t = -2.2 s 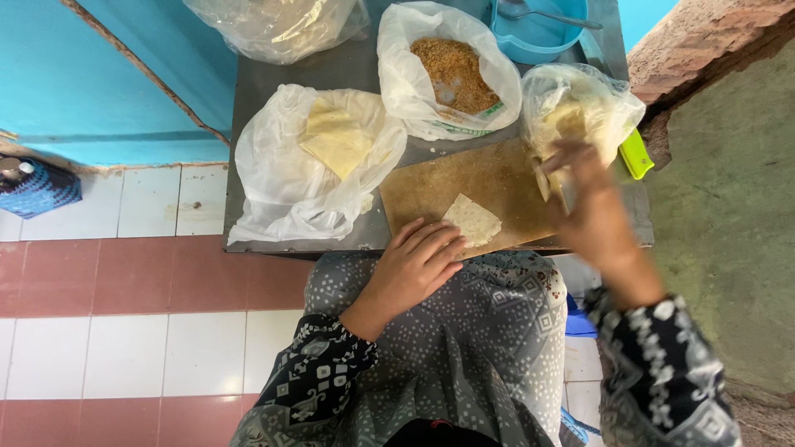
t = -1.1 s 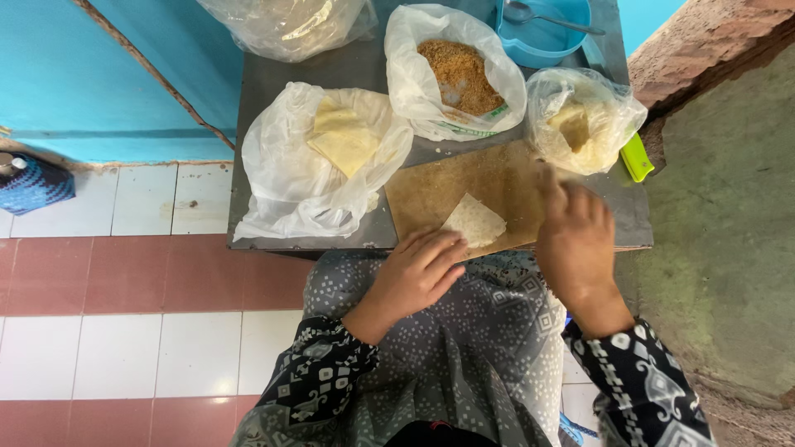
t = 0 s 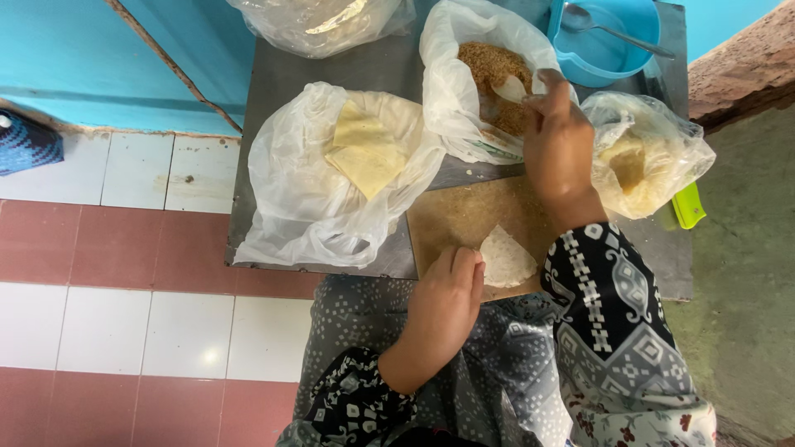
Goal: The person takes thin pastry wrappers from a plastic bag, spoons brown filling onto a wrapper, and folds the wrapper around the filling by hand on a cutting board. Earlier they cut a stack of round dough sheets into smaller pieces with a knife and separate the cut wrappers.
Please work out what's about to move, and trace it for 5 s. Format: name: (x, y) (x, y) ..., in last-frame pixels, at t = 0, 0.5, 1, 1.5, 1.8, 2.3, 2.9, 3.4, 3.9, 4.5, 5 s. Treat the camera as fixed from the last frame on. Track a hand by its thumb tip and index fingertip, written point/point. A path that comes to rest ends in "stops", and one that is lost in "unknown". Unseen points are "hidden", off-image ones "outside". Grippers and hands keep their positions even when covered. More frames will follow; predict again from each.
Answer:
white plastic spoon: (520, 94) (557, 193) (519, 276) (535, 269) (579, 219) (591, 223) stops
thin pastry wrapper: (504, 258) (495, 252) (493, 246) (499, 248) (493, 249) (485, 248) (486, 248) (481, 243) (479, 237) stops
left hand: (483, 267)/(476, 263) (466, 258)/(462, 241) (472, 252)/(468, 225) (485, 253)/(482, 226) (475, 255)/(476, 232) (470, 259)/(472, 250) (476, 266)/(482, 251) (473, 279)/(474, 258) (472, 249)/(464, 245) (471, 257)/(466, 248) (470, 247)/(466, 242)
right hand: (533, 106)/(541, 69) (568, 224)/(600, 213) (536, 315)/(522, 289) (558, 300)/(551, 284) (573, 231)/(591, 215) (509, 255)/(538, 213) (494, 260)/(500, 224) (494, 261)/(516, 226) (485, 252)/(512, 221) (485, 256)/(500, 220) (482, 255)/(490, 220)

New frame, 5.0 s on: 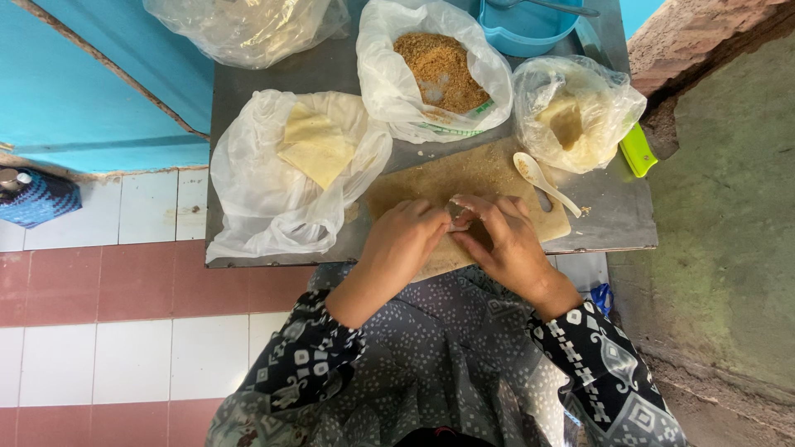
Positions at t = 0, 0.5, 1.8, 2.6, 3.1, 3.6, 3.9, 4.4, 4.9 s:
thin pastry wrapper: (456, 215) (451, 215) (455, 211) (410, 186) hidden hidden hidden hidden hidden
thin pastry wrapper: hidden hidden hidden hidden hidden hidden (333, 131) (424, 157) (446, 223)
left hand: (446, 227)/(441, 223) (442, 217)/(431, 218) (441, 230)/(441, 187) (266, 180)/(256, 164) (328, 137)/(323, 131) (322, 157)/(318, 153) (352, 157)/(342, 140) (314, 150)/(310, 133) (395, 222)/(391, 204)
right hand: (459, 233)/(457, 197) (460, 219)/(469, 168) (468, 226)/(470, 184) (425, 187)/(417, 142) outside (347, 141)/(311, 55) (348, 136)/(344, 49) (454, 134)/(465, 76) (511, 191)/(508, 162)

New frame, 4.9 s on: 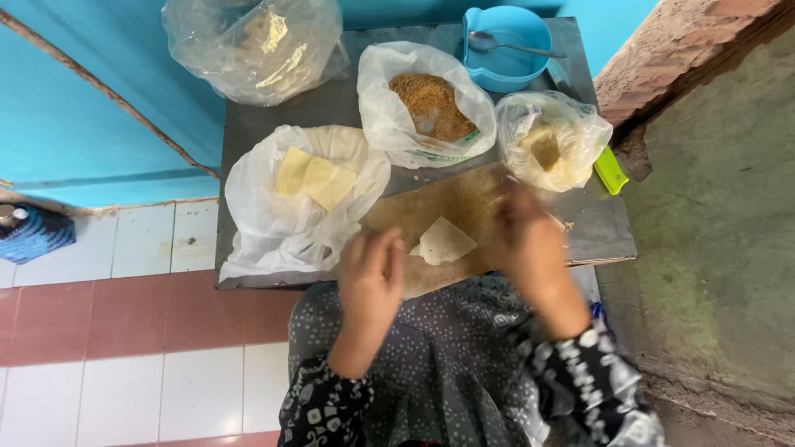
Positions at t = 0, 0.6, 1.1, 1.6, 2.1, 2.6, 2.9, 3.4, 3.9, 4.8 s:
white plastic spoon: (523, 200) (523, 200) (523, 200) (526, 197) (500, 171) (447, 106) (470, 125) (474, 241) (456, 249) (514, 191)
left hand: (394, 243)/(390, 225) (426, 245)/(414, 227) (423, 248)/(409, 239) (423, 248)/(416, 247) (430, 249)/(421, 239) (437, 252)/(432, 235) (435, 252)/(430, 235) (423, 251)/(415, 231) (420, 251)/(413, 230) (434, 254)/(434, 242)
right hand: (501, 211)/(497, 184) (520, 204)/(515, 179) (482, 232)/(460, 196) (549, 215)/(561, 178) (532, 186)/(542, 159) (471, 111)/(473, 78) (499, 136)/(518, 110) (510, 259)/(533, 232) (496, 288)/(492, 267) (468, 243)/(480, 197)

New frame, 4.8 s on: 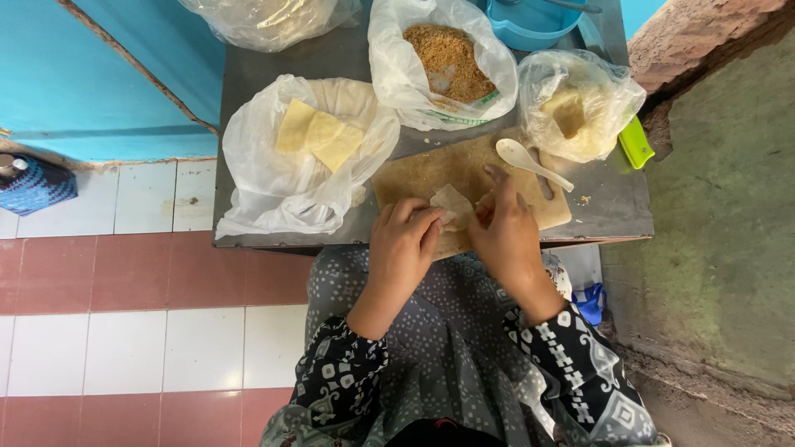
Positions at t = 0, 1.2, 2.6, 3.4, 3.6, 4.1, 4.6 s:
left hand: (439, 223)/(440, 211) (439, 241)/(435, 226) (442, 222)/(440, 211) (431, 228)/(439, 209) (438, 219)/(440, 208) (429, 217)/(434, 201) (434, 214)/(439, 203)
right hand: (474, 214)/(490, 166) (458, 241)/(440, 215) (458, 211)/(458, 176) (450, 215)/(453, 178) (450, 220)/(454, 196) (449, 217)/(448, 190) (452, 211)/(457, 179)

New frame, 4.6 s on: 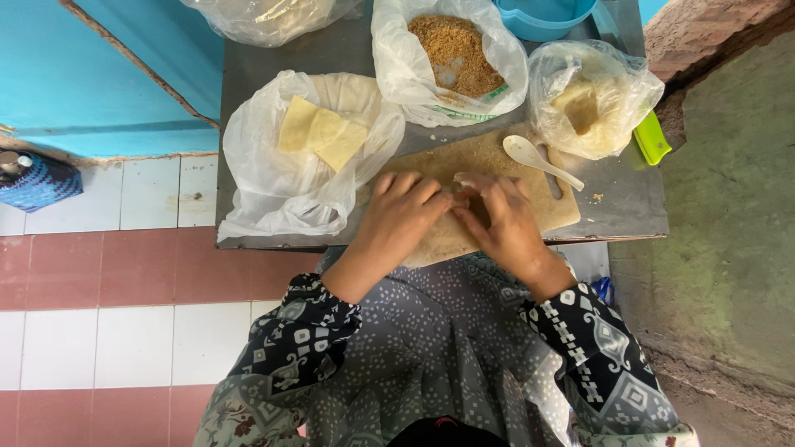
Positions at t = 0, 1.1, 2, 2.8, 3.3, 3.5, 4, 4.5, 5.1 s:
thin pastry wrapper: hidden hidden (338, 131) (315, 124) (363, 104) (454, 101) (459, 196) (474, 210) (467, 215)
stack of cut yellow pastry wrappers: (323, 133) (323, 133) (359, 142) (348, 152) (347, 136) (340, 139) (327, 135) stops
left hand: (441, 212)/(446, 201) (425, 200)/(420, 147) (318, 145)/(314, 144) (319, 136)/(296, 119) (318, 145)/(279, 115) (303, 141)/(266, 110) (443, 188)/(450, 185) (445, 208)/(441, 207) (438, 215)/(431, 215)
right hand: (459, 209)/(464, 176) (460, 195)/(469, 141) (298, 65)/outside (337, 142)/(321, 66) (386, 83)/(394, 40) (472, 77)/(477, 42) (503, 200)/(536, 134) (529, 178)/(548, 130) (573, 148)/(578, 126)

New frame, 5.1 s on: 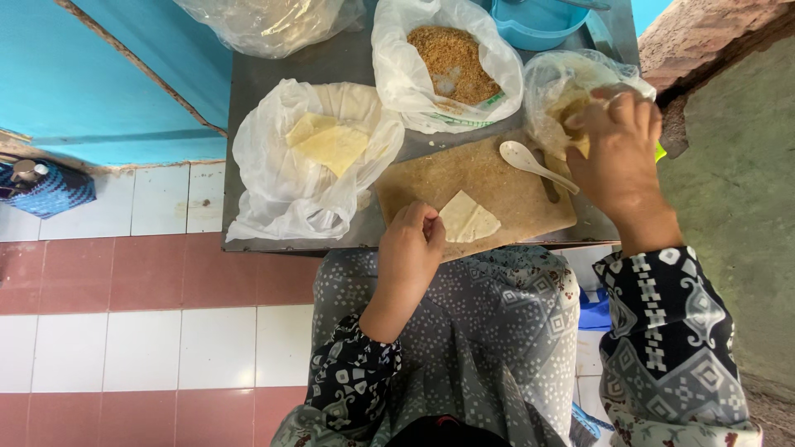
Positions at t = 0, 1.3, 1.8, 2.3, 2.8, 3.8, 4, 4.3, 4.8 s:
white plastic spoon: (530, 164) (530, 164) (530, 164) (530, 164) (481, 94) (464, 78) (484, 107) (486, 212) (484, 226)
right hand: (572, 153)/(575, 132) (504, 233)/(478, 188) (519, 234)/(472, 190) (560, 201)/(545, 157) (523, 111)/(525, 67) (504, 87)/(517, 48) (524, 124)/(547, 92) (529, 228)/(550, 197) (527, 242)/(539, 215)

